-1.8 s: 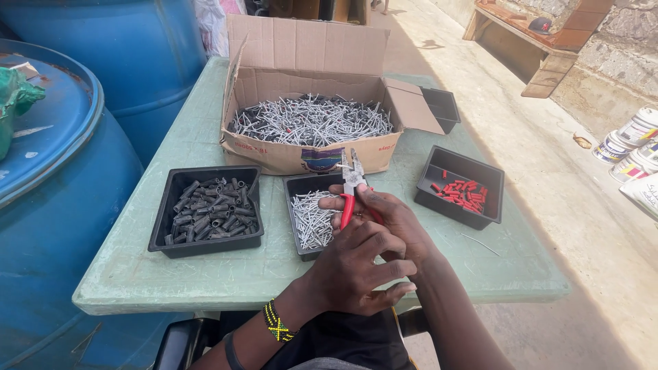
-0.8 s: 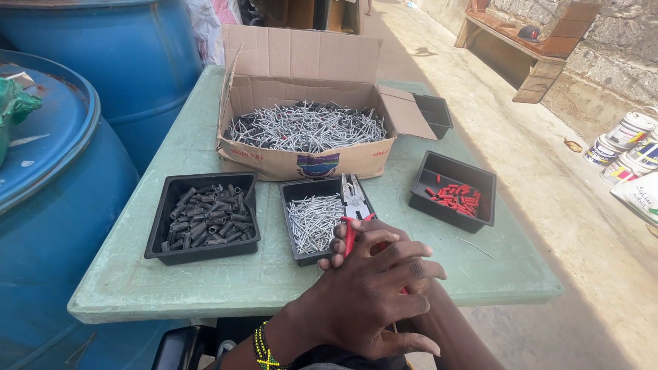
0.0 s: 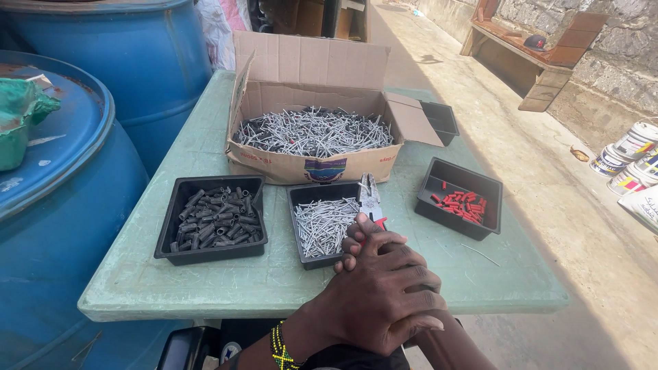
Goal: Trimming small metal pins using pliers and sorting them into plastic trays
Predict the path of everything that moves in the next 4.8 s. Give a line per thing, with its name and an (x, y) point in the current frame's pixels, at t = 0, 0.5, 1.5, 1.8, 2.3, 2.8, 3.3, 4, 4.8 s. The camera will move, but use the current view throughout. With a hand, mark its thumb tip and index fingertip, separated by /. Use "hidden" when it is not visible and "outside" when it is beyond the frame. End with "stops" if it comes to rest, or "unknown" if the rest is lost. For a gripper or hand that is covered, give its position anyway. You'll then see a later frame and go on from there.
red-handled pliers: (373, 219) (371, 214) (349, 215) (351, 214) (348, 213) (354, 211) (356, 207) (336, 232) (413, 214)
small silver metal pin: (364, 186) (359, 180) (337, 180) (334, 185) (337, 184) (328, 179) (335, 181) (326, 186) (327, 201)
left hand: (442, 324)/(440, 308) (434, 303)/(435, 288) (332, 198)/(335, 177) (330, 191)/(331, 184) (330, 192)/(334, 178) (320, 183)/(327, 165) (325, 181)/(327, 181) (320, 191)/(321, 181) (333, 202)/(331, 200)
right hand: (358, 214)/(361, 240) (358, 204)/(365, 227) (333, 210)/(316, 210) (337, 204)/(322, 203) (334, 215)/(326, 212) (342, 208)/(329, 205) (339, 209)/(334, 195) (325, 228)/(317, 228) (413, 208)/(398, 191)

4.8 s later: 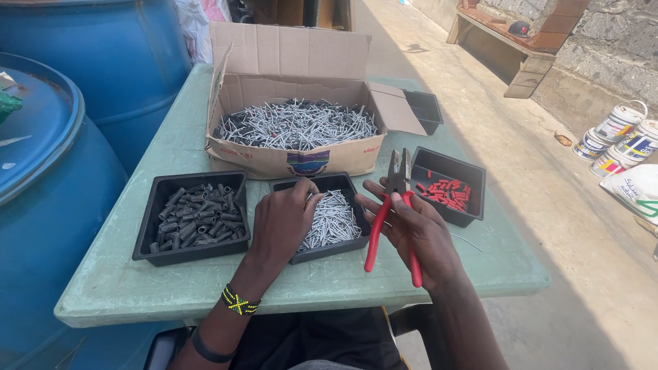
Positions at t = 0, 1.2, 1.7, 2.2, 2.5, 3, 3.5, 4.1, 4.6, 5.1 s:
red-handled pliers: (397, 203) (392, 197) (380, 207) (380, 207) (371, 208) (358, 219) (359, 240) (361, 228) (374, 227) (379, 216)
bent metal pin with sleeve: hidden hidden hidden (358, 80) (338, 139) (323, 177) (324, 175) (331, 186) (324, 197) (328, 196)
left hand: (317, 195)/(315, 193) (319, 90)/(316, 95) (337, 112)/(335, 111) (355, 78)/(357, 80) (344, 136)/(349, 131) (320, 187)/(322, 170) (317, 171)/(313, 170) (323, 183)/(322, 184) (315, 203)/(318, 197) (308, 203)/(313, 206)
right hand: (396, 198)/(381, 181) (392, 188)/(369, 178) (382, 201)/(357, 189) (381, 202)/(358, 189) (370, 205)/(349, 193) (348, 226)/(339, 205) (356, 241)/(334, 230) (365, 226)/(336, 225) (364, 221)/(353, 219) (370, 217)/(359, 207)

